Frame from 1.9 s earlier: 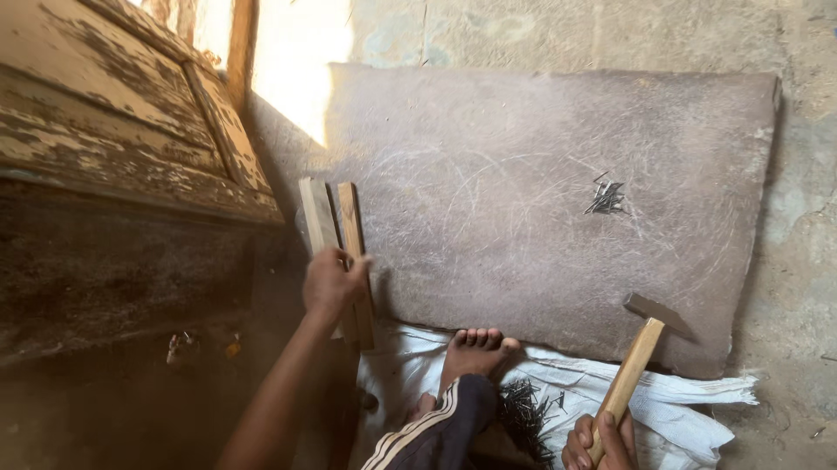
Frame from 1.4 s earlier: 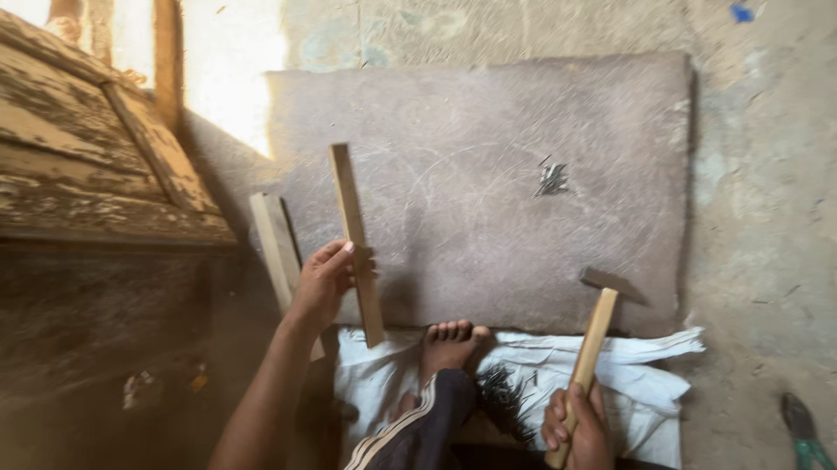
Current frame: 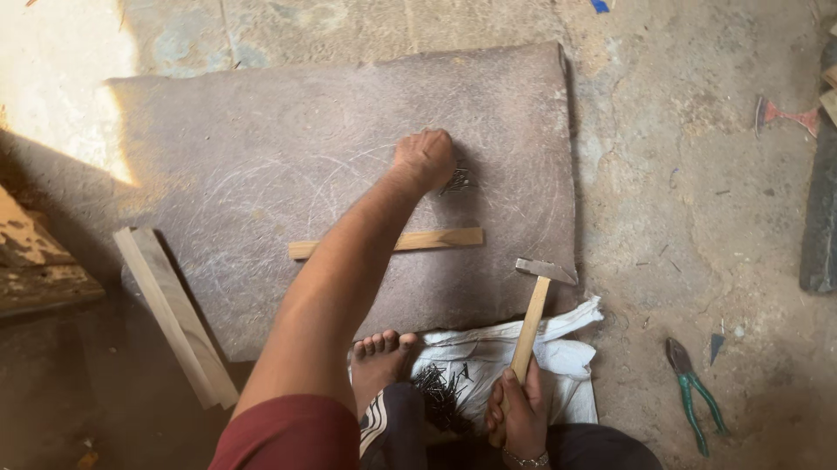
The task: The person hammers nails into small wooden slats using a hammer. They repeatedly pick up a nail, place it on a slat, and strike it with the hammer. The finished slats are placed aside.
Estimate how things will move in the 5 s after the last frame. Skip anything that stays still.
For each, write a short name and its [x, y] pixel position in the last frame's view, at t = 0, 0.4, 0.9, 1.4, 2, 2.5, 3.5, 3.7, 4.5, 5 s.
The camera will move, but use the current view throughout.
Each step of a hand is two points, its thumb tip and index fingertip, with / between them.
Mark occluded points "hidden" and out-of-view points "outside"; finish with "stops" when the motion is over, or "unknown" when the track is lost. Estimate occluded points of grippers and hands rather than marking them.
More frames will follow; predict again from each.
hammer with wooden handle: [528, 333] [490, 301] [509, 349] [515, 349] [512, 303] [520, 280] [525, 335] [524, 334] [524, 336] [485, 287]
golden-brown wooden slat: [386, 243] [386, 243] [386, 243] [383, 251] [367, 256] [360, 256] [442, 241] [404, 236] [388, 257] [388, 257]
small metal nail: hidden [419, 226] [464, 235] [474, 224] [460, 227] hidden hidden hidden hidden hidden
left hand: [440, 155]/[437, 156] [416, 227]/[418, 226] [460, 227]/[460, 231] [468, 225]/[471, 223] [462, 231]/[465, 202] [459, 231]/[454, 180] [441, 222]/[415, 183] [348, 214]/[308, 194] [444, 199]/[445, 198] [433, 222]/[437, 218]
right hand: [509, 371]/[521, 345] [474, 337]/[509, 305] [493, 390]/[517, 356] [497, 403]/[517, 365] [498, 368]/[526, 329] [507, 350]/[536, 318] [501, 383]/[531, 349] [499, 383]/[530, 350] [502, 384]/[532, 352] [474, 339]/[503, 303]

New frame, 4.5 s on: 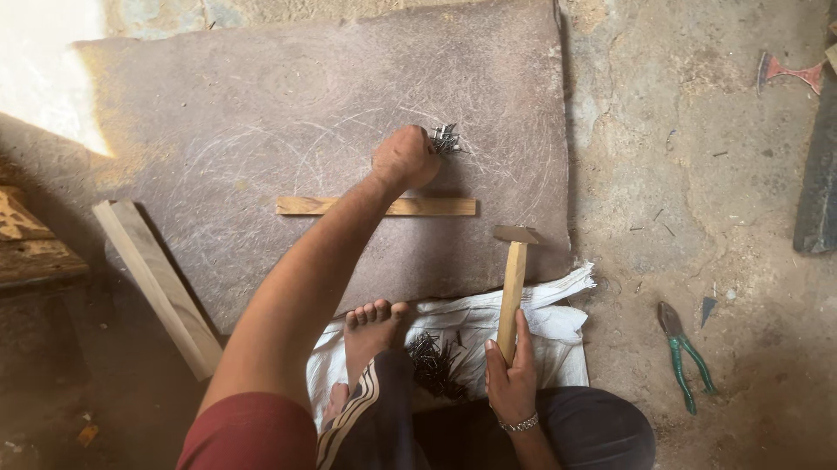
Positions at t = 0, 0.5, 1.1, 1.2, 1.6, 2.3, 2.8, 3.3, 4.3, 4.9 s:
hammer with wooden handle: [511, 296] [471, 248] [504, 305] [501, 304] [501, 304] [481, 235] [476, 238] [478, 306] [510, 288] [539, 292]
golden-brown wooden slat: [379, 206] [379, 206] [358, 200] [363, 199] [358, 199] [329, 196] [335, 191] [366, 199] hidden hidden
pale grained wooden slat: [173, 286] [173, 286] [173, 286] [173, 286] [173, 286] [173, 286] [173, 286] [173, 286] [173, 286] [223, 249]
small metal nail: hidden [420, 176] [456, 173] [451, 174] [451, 173] hidden hidden hidden hidden hidden
left hand: [427, 160]/[428, 159] [416, 183]/[420, 178] [448, 180]/[452, 174] [446, 175]/[450, 171] [445, 177]/[449, 170] [441, 185]/[431, 129] [428, 180]/[434, 130] [351, 201]/[352, 187] [276, 263]/[257, 254] [234, 243]/[229, 238]
right hand: [489, 343]/[520, 312] [461, 300]/[489, 263] [484, 357]/[513, 323] [485, 354]/[514, 320] [484, 353]/[512, 320] [474, 291]/[502, 254] [469, 300]/[496, 267] [458, 356]/[481, 326] [510, 337]/[514, 313] [523, 324]/[532, 289]

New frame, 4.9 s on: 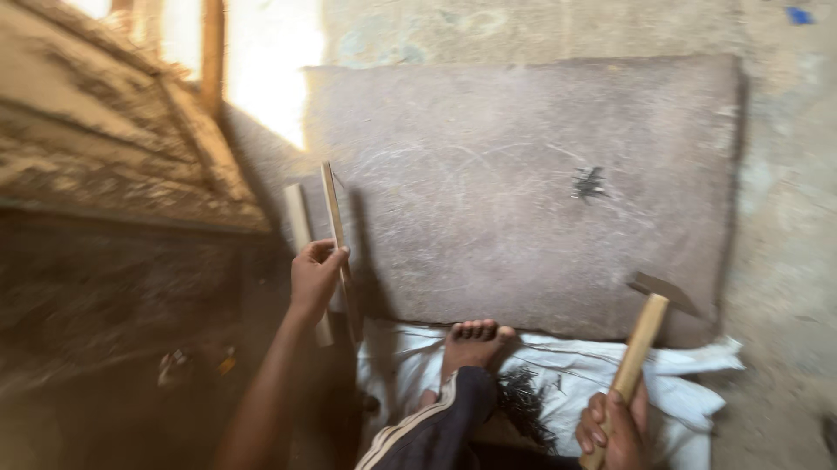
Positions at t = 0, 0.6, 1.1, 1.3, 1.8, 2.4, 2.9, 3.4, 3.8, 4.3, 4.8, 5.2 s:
hammer with wooden handle: [633, 359] [611, 344] [617, 347] [618, 347] [605, 326] [610, 360] [607, 360] [611, 357] [611, 359] [624, 328] [666, 317] [601, 326]
pale grained wooden slat: [340, 253] [493, 241] [508, 232] [502, 231] [502, 231] [502, 231] [499, 237] [492, 234] [486, 236] [487, 236] [484, 236] [480, 230]
small metal nail: hidden hidden hidden hidden hidden [550, 250] [581, 245] [581, 236] [576, 237] hidden hidden hidden
left hand: [346, 250]/[342, 245] [493, 237]/[494, 241] [503, 245]/[505, 232] [528, 194]/[521, 203] [561, 176]/[553, 179] [547, 253]/[546, 253] [568, 247]/[573, 249] [572, 235]/[580, 234] [571, 234]/[576, 236] [574, 244]/[583, 223] [564, 247]/[577, 199] [552, 245]/[576, 204]
right hand: [611, 390]/[625, 355] [597, 376]/[605, 344] [604, 379]/[614, 348] [603, 380]/[616, 350] [580, 362]/[628, 336] [582, 399]/[618, 373] [579, 402]/[614, 373] [582, 399]/[619, 371] [583, 402]/[621, 374] [598, 388]/[640, 357] [618, 374]/[668, 349] [578, 381]/[614, 351]

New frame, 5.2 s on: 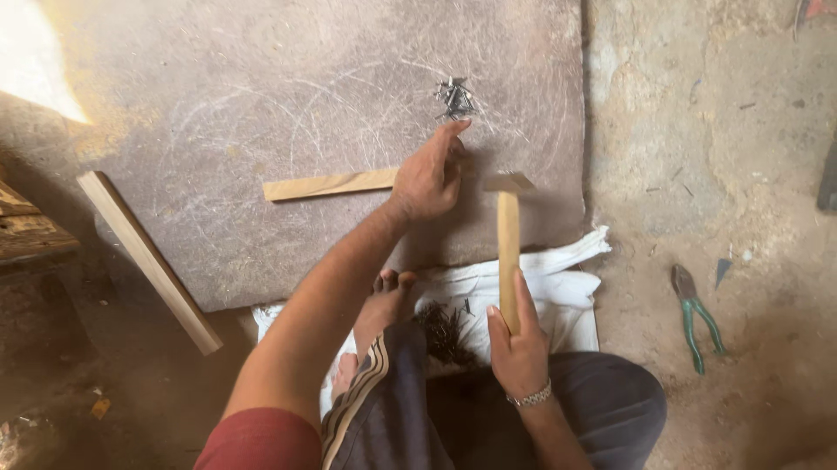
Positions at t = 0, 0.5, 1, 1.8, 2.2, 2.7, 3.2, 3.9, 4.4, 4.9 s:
hammer with wooden handle: [509, 256] [531, 281] [529, 275] [532, 279] [502, 245] [520, 274] [515, 276] [488, 227] [501, 224] [494, 285]
pale grained wooden slat: [365, 181] [455, 160] [362, 182] [367, 184] [367, 184] [359, 182] [356, 182] [353, 176] stops
small metal nail: hidden hidden hidden hidden [409, 158] [463, 166] [459, 163] hidden hidden hidden
left hand: [452, 180]/[467, 131] [483, 162]/[478, 137] [289, 184]/[252, 174] [431, 123]/[426, 120] [408, 165]/[415, 155] [461, 167]/[462, 164] [454, 165]/[457, 163] [455, 170]/[451, 115] [437, 166]/[443, 108] [365, 184]/[364, 162]
right hand: [493, 314]/[523, 278] [503, 324]/[536, 291] [503, 322]/[536, 288] [507, 321]/[540, 289] [483, 296]/[514, 258] [500, 322]/[532, 285] [499, 325]/[529, 289] [486, 284]/[511, 244] [494, 281]/[520, 247] [484, 331]/[508, 295]

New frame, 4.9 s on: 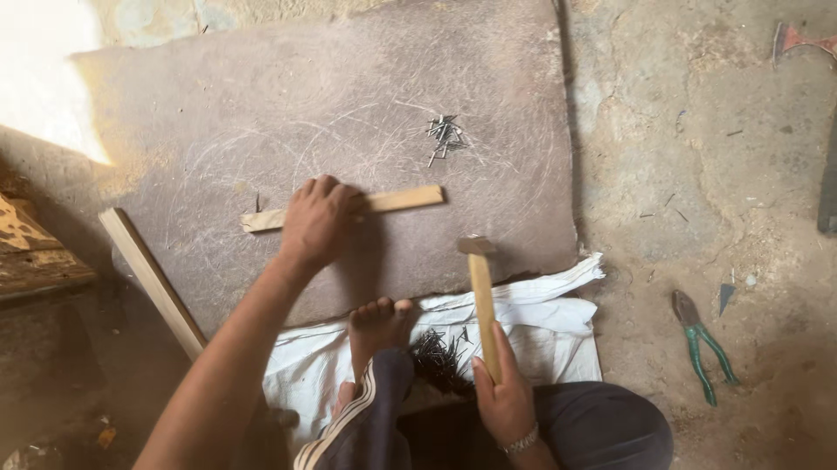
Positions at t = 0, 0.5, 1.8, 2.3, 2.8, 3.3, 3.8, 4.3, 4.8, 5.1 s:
hammer with wooden handle: [485, 311] [470, 317] [482, 297] [513, 299] [491, 316] [506, 303] [519, 310] [522, 313] [521, 306] [529, 277]
pale grained wooden slat: [344, 209] [636, 103] hidden hidden hidden hidden hidden hidden hidden hidden
orange-tan wooden slat: [156, 289] hidden [306, 235] [384, 214] [378, 209] [378, 209] [370, 216] stops
small metal nail: hidden hidden hidden hidden hidden [434, 194] [472, 203] [472, 199] [470, 202] hidden
left hand: [359, 215]/[358, 194] [610, 138]/[599, 141] [293, 249]/[313, 246] [379, 195]/[369, 204] [441, 160]/[434, 157] [432, 203]/[434, 196] [466, 207]/[472, 203] [463, 199]/[469, 197] [466, 203]/[471, 198] [465, 211]/[465, 169]
right hand: [475, 357]/[499, 320] [464, 369]/[484, 330] [468, 346]/[494, 307] [493, 341]/[523, 308] [484, 362]/[509, 324] [489, 352]/[517, 315] [498, 355]/[526, 320] [529, 348]/[511, 318] [513, 334]/[526, 298] [504, 332]/[536, 305]

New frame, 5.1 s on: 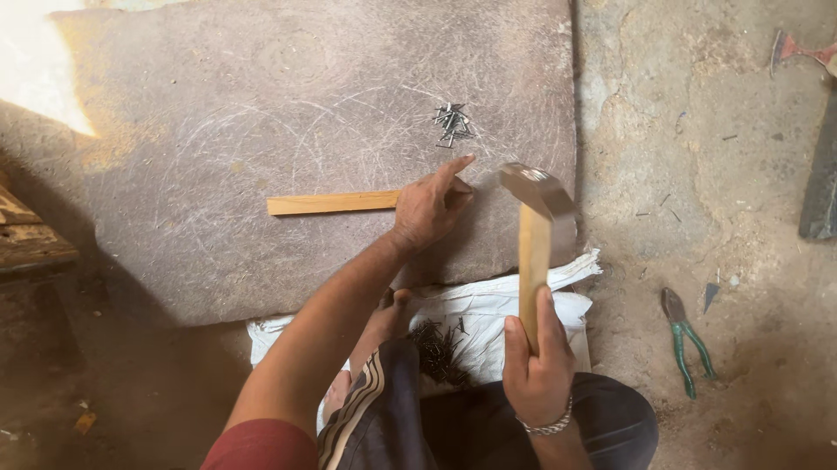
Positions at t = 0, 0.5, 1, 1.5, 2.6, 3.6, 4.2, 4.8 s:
hammer with wooden handle: [534, 268] [558, 277] [531, 308] [525, 298] [523, 299] [498, 257] [510, 307] [502, 271]
orange-tan wooden slat: [369, 201] [372, 202] [370, 204] [296, 189] [366, 209] [366, 209] [357, 204] [353, 203]
small metal nail: hidden hidden hidden hidden hidden [432, 206] [460, 180] hidden
left hand: [467, 201]/[469, 159] [455, 198]/[460, 146] [461, 206]/[470, 179] [243, 146]/[193, 128] [433, 151]/[430, 148] [426, 208]/[431, 206] [451, 182]/[459, 176] [453, 186]/[459, 160]
right hand: [508, 322]/[540, 295] [516, 315]/[549, 294] [511, 342]/[541, 312] [503, 332]/[532, 302] [502, 329]/[533, 301] [482, 303]/[511, 267] [498, 341]/[521, 303] [498, 324]/[522, 285]

